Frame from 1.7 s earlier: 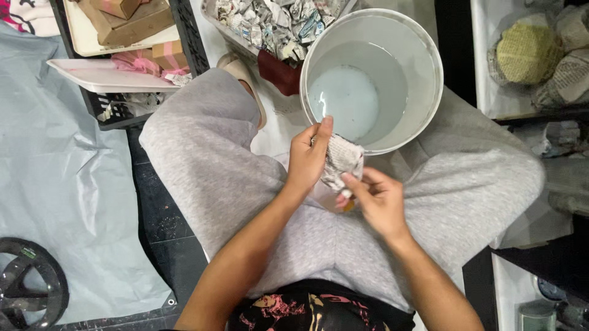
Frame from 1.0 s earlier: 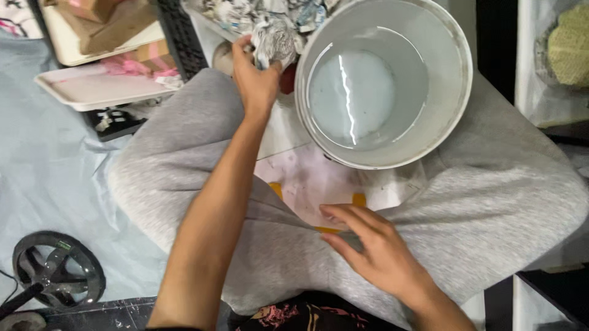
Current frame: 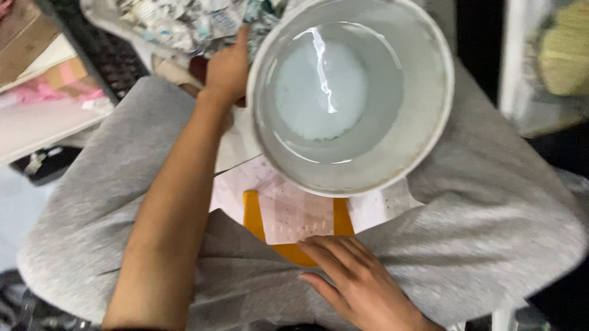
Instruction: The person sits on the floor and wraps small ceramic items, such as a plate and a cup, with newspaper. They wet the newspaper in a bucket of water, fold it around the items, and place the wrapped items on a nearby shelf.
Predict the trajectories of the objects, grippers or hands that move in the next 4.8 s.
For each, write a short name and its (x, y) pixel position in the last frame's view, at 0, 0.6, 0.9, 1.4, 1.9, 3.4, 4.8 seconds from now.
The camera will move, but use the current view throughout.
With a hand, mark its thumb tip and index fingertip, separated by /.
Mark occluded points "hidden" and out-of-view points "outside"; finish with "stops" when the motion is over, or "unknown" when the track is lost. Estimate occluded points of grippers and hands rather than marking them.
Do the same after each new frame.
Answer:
white and colorful printed wrapping paper: hidden (573, 180) (573, 180) (573, 180) (573, 180) (573, 180) outside
left hand: (253, 58)/(242, 21) (228, 84)/(226, 65) (261, 111)/(271, 100) outside outside outside/(439, 326) outside
right hand: (305, 281)/(307, 244) (382, 294)/(389, 272) (542, 329)/(562, 329) outside outside outside outside

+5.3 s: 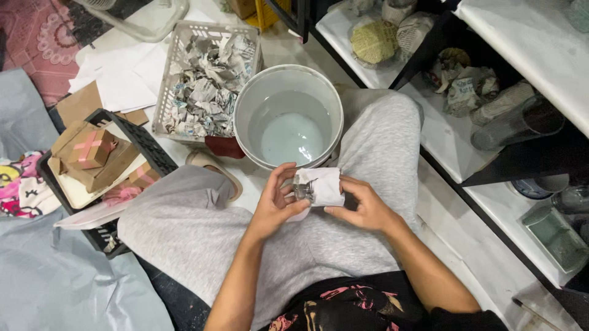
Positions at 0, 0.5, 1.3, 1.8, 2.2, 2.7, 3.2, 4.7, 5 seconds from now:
white and colorful printed wrapping paper: (318, 187) (322, 185) (313, 185) (315, 184) (316, 186) (320, 195) (324, 201) (323, 194) (322, 194)
left hand: (306, 206)/(296, 166) (312, 198)/(303, 163) (313, 193)/(305, 171) (307, 190)/(303, 169) (303, 187)/(304, 170) (316, 198)/(314, 176) (322, 205)/(319, 182) (311, 191)/(309, 173) (307, 191)/(306, 174)
right hand: (328, 212)/(328, 194) (332, 209)/(328, 199) (339, 233)/(323, 191) (362, 227)/(330, 186) (357, 206)/(336, 183) (336, 205)/(332, 194) (334, 207)/(326, 201) (356, 173)/(346, 177) (357, 176)/(349, 181)

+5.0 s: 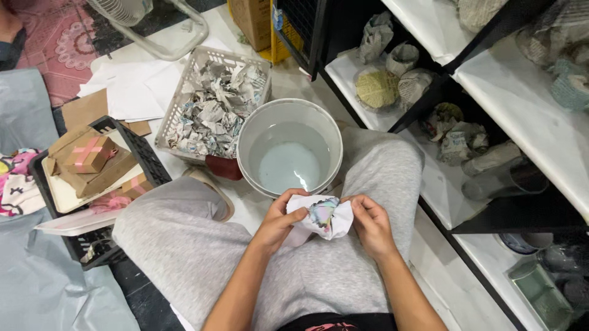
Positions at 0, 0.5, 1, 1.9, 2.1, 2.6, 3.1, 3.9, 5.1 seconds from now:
white and colorful printed wrapping paper: (320, 216) (318, 213) (306, 197) (282, 241) (296, 246) (317, 232) (318, 232) (313, 242) (300, 241)
left hand: (306, 211)/(307, 194) (296, 202)/(301, 191) (276, 190)/(284, 181) (283, 184)/(304, 192) (292, 191)/(308, 197) (287, 193)/(306, 186) (294, 197)/(307, 187) (310, 214)/(315, 193) (296, 205)/(305, 201)
right hand: (355, 203)/(347, 208) (360, 211)/(352, 216) (343, 229)/(340, 223) (349, 225)/(336, 211) (321, 237)/(317, 204) (337, 220)/(323, 195) (336, 221)/(318, 202) (341, 215)/(329, 200) (339, 205)/(332, 209)

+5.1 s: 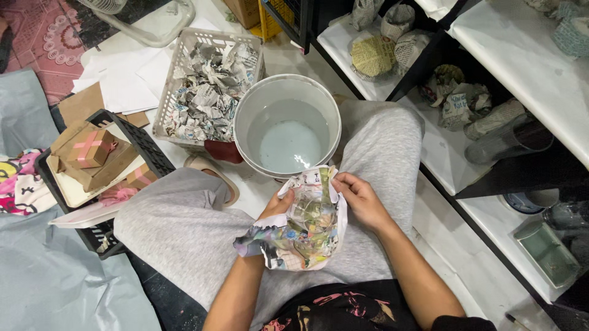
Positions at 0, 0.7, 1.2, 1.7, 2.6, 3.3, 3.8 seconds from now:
white and colorful printed wrapping paper: (299, 223) (320, 216) (314, 226) (318, 234) (330, 244) (331, 246) (340, 237)
small clear glass cup: (309, 215) (310, 200) (319, 201) (413, 197) (501, 201) (489, 195) (489, 195)
left hand: (292, 188)/(302, 183) (294, 184)/(297, 175) (288, 179)/(305, 176) (305, 190)/(306, 182) (318, 202)/(318, 202) (313, 199)/(314, 198) (316, 214)/(318, 182)
right hand: (335, 183)/(329, 188) (315, 225)/(319, 181) (319, 223)/(328, 180) (422, 207)/(424, 172) (482, 202)/(522, 207) (454, 213)/(477, 206) (365, 215)/(366, 188)

